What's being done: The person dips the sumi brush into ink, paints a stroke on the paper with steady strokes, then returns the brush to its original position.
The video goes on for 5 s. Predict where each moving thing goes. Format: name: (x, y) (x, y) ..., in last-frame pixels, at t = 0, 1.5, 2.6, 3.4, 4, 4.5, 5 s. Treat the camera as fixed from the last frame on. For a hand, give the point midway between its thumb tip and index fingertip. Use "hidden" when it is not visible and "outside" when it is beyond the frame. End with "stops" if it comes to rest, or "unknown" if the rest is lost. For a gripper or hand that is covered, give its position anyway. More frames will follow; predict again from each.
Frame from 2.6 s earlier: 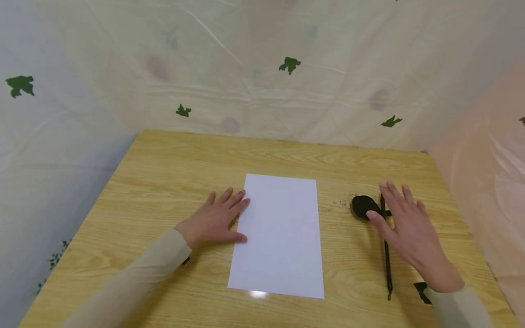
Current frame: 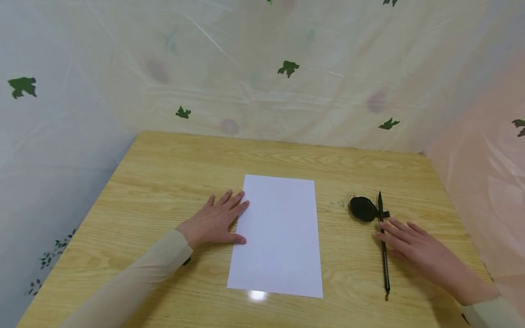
black sumi ink brush: (384, 247) (382, 247) (390, 232) (423, 215) (439, 194) (436, 185) (426, 185)
right hand: (383, 243) (383, 245) (393, 227) (409, 202) (418, 191) (418, 186) (411, 186)

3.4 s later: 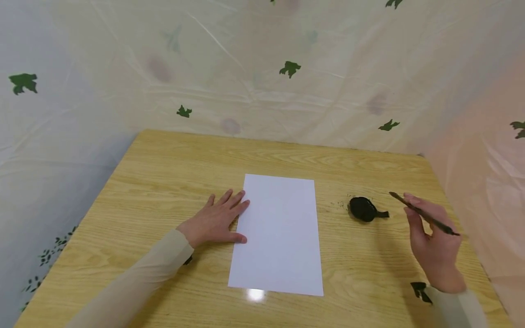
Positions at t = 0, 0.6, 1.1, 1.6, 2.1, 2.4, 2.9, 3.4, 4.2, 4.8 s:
black sumi ink brush: (423, 214) (439, 194) (436, 185) (425, 186) (424, 186) (429, 188) (435, 190) (446, 191) (441, 192) (446, 193)
right hand: (409, 202) (418, 191) (418, 186) (411, 186) (410, 187) (414, 187) (421, 190) (430, 190) stops

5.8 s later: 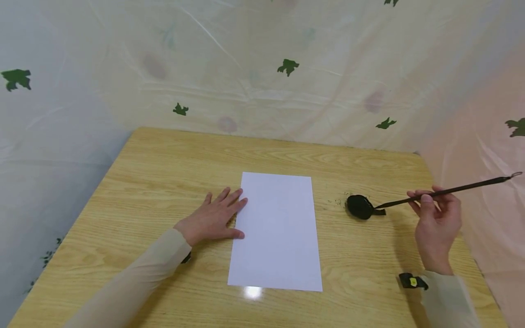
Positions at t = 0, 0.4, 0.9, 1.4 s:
black sumi ink brush: (444, 192) (445, 189) (430, 182) (412, 179)
right hand: (429, 190) (427, 188) (405, 181) (387, 179)

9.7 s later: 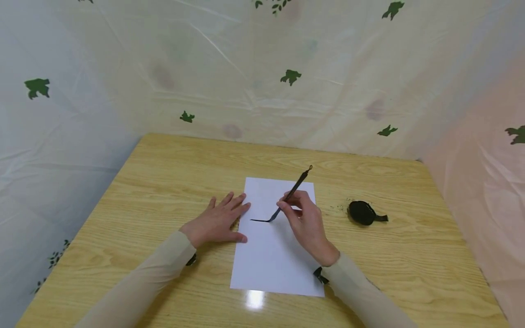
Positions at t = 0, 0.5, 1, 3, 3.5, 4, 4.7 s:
black sumi ink brush: (290, 195) (293, 195) (297, 195) (312, 197) (315, 198) (319, 197) (324, 199)
right hand: (282, 200) (285, 201) (289, 202) (302, 203) (306, 204) (310, 204) (314, 205)

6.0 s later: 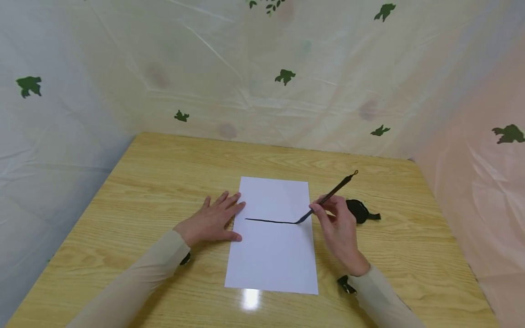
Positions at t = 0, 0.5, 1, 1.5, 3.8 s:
black sumi ink brush: (326, 198) (331, 198) (347, 195) (377, 194) (428, 200)
right hand: (317, 204) (323, 202) (337, 197) (361, 196) (412, 198)

